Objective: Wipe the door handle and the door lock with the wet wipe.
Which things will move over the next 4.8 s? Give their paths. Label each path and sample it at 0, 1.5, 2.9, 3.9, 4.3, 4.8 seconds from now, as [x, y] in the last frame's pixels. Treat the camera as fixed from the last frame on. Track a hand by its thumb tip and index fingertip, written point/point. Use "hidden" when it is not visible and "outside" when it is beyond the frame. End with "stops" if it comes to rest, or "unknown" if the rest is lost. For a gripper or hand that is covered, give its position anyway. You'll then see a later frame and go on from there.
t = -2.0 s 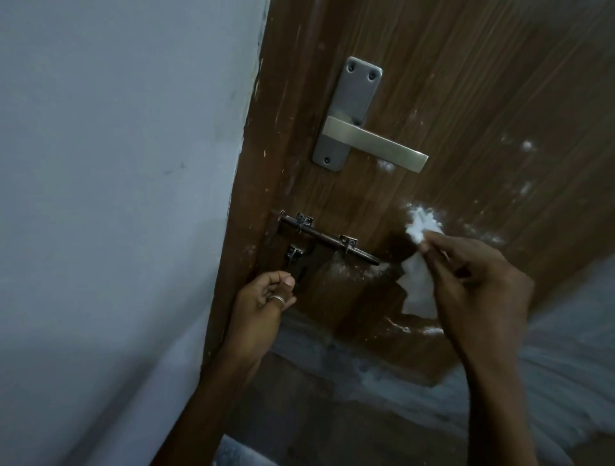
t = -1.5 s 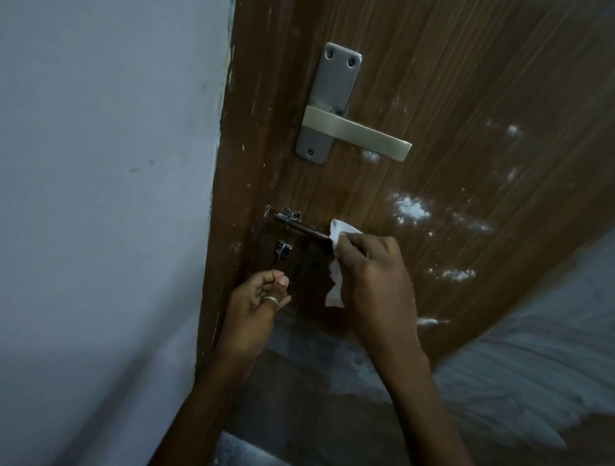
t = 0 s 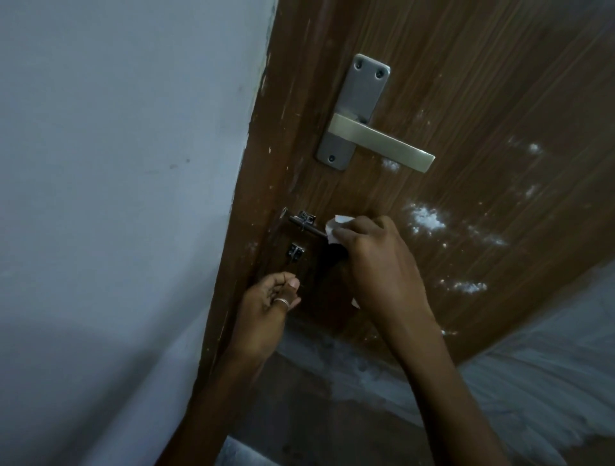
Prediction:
white wet wipe: [337, 229] [292, 206] [296, 263] [346, 270] [303, 249] [341, 193]
dark metal sliding bolt with hasp: [322, 233] hidden hidden [320, 236] [330, 239] [335, 219]
left hand: [294, 283]/[299, 274] [292, 284]/[300, 274] [283, 285]/[293, 270] [284, 282]/[289, 273] [292, 279]/[300, 269] [324, 222]/[332, 203]
right hand: [343, 253]/[334, 222] [311, 225]/[294, 202] [299, 220]/[286, 206] [363, 239]/[349, 214] [306, 292]/[298, 253] [344, 227]/[349, 200]

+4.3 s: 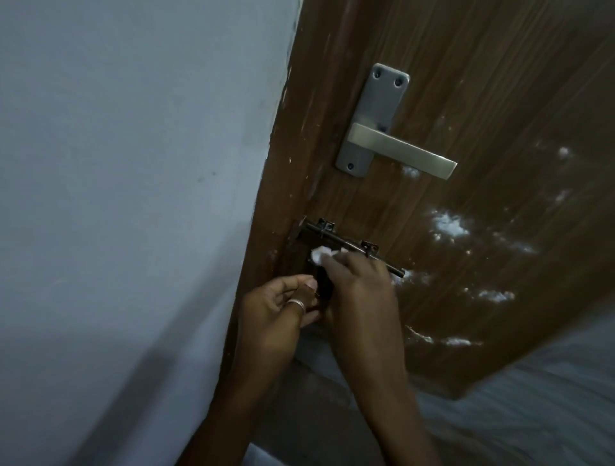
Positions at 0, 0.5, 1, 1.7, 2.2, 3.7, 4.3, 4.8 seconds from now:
white wet wipe: [323, 256] [361, 200] [349, 226] [365, 193] [355, 224] hidden [322, 303] [326, 249]
dark metal sliding bolt with hasp: [350, 246] [355, 226] [359, 207] [363, 207] [365, 207] [360, 238] [354, 245] [351, 244]
left hand: [312, 285]/[319, 276] [344, 229]/[352, 210] [331, 215]/[341, 191] [336, 218]/[351, 192] [333, 220]/[356, 188] [331, 232]/[360, 194] [322, 236]/[355, 184] [329, 235]/[353, 179]
right hand: [326, 299]/[318, 260] [364, 234]/[369, 207] [343, 262]/[350, 232] [367, 233]/[372, 197] [357, 262]/[362, 226] [326, 257]/[331, 239] [347, 285]/[354, 272] [326, 252]/[325, 243]

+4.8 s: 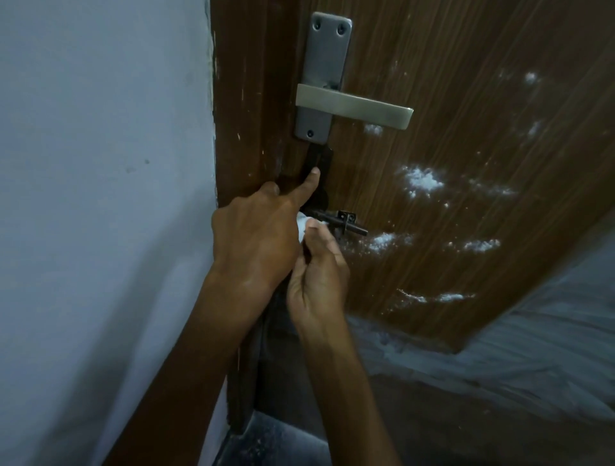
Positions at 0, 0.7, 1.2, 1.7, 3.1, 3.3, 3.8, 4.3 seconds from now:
white wet wipe: [304, 226] [304, 233] [331, 287] [328, 284] [338, 290] [340, 288] [338, 286] [366, 271]
dark metal sliding bolt with hasp: [323, 216] [325, 215] [321, 216] [319, 215] [332, 222] [328, 218] [336, 220] [338, 221]
left hand: [299, 211]/[314, 148] [289, 216]/[313, 149] [291, 220]/[313, 158] [291, 224]/[319, 162] [329, 177]/[303, 162] [329, 173]/[303, 161] [345, 179]/[318, 170] [347, 181]/[319, 174]
right hand: [303, 229]/[302, 220] [314, 230]/[313, 223] [353, 267]/[348, 255] [353, 285]/[357, 265] [351, 268]/[354, 257] [354, 265]/[357, 255] [353, 263]/[354, 253] [388, 250]/[383, 239]

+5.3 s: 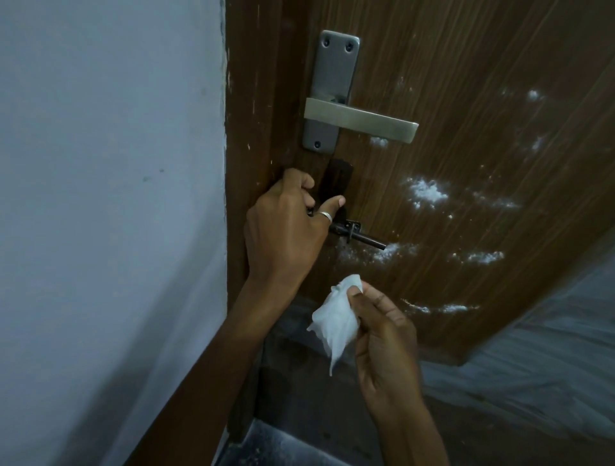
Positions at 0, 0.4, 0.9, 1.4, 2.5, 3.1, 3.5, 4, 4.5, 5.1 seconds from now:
white wet wipe: [336, 320] [313, 311] [291, 253] [299, 252] [314, 267] [300, 261] [298, 265] [283, 270] [292, 256] [297, 257]
left hand: [340, 194]/[311, 179] [270, 233]/[263, 234] [262, 246]/[260, 240] [261, 245]/[262, 239] [260, 244]/[262, 240] [260, 245]/[261, 241] [261, 246]/[262, 241] [269, 257]/[267, 251] [284, 263]/[276, 246] [296, 264]/[288, 242]
right hand: [352, 293]/[347, 283] [328, 285]/[328, 264] [292, 259]/[291, 240] [311, 262]/[307, 235] [325, 268]/[323, 247] [310, 260]/[312, 236] [307, 267]/[315, 241] [300, 257]/[300, 248] [315, 270]/[310, 254] [317, 267]/[314, 250]

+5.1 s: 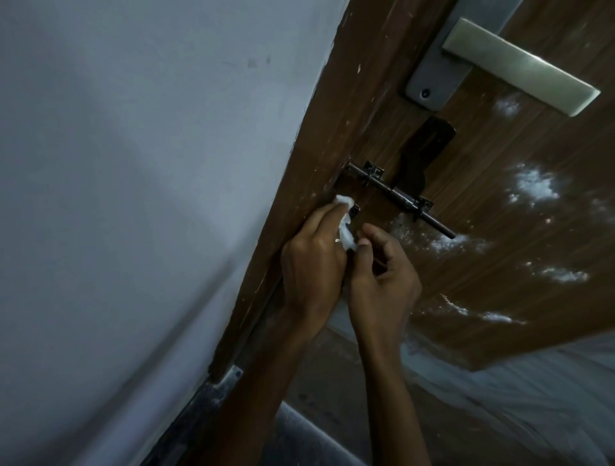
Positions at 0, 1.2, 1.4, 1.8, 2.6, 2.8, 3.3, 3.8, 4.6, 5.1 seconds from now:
white wet wipe: [346, 223] [342, 225] [338, 231] [376, 268] outside [452, 17] outside [499, 93] [444, 38] [514, 95]
left hand: [343, 230]/[340, 204] [336, 236]/[336, 209] [337, 249]/[339, 222] [368, 263]/[377, 245] [498, 16]/outside outside [451, 63]/[480, 7] [448, 63]/[469, 13] [439, 64]/outside [430, 78]/outside
right hand: [369, 240]/[369, 221] [388, 259]/[389, 242] [374, 255]/[375, 237] [382, 278]/[392, 242] outside [452, 62]/outside outside [538, 108]/[574, 57] [439, 67]/outside [530, 104]/[528, 59]

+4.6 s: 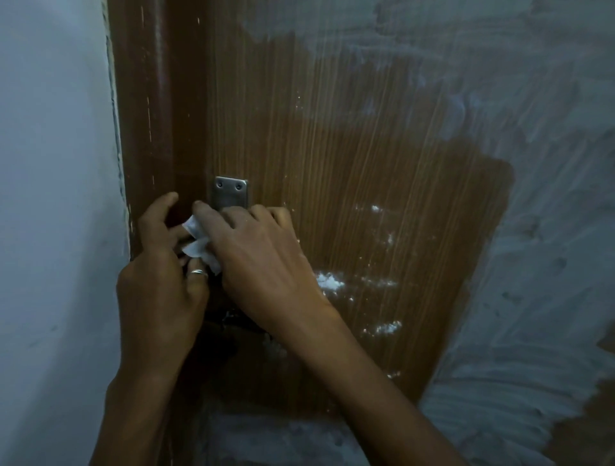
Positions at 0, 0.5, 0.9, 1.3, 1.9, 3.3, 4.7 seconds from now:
white wet wipe: [200, 244] [258, 256] [218, 251] [266, 233] [312, 272] [244, 348] [227, 355]
left hand: [208, 254]/[169, 198] [209, 262]/[200, 202] [203, 263]/[202, 206] [206, 257]/[216, 221] [206, 255]/[183, 199] [226, 297]/[257, 278] [233, 293]/[256, 278]
right hand: [205, 259]/[203, 205] [266, 260]/[258, 233] [229, 265]/[223, 223] [273, 260]/[272, 201] [324, 280]/[318, 259] [244, 377]/[240, 357] [231, 364]/[232, 343]

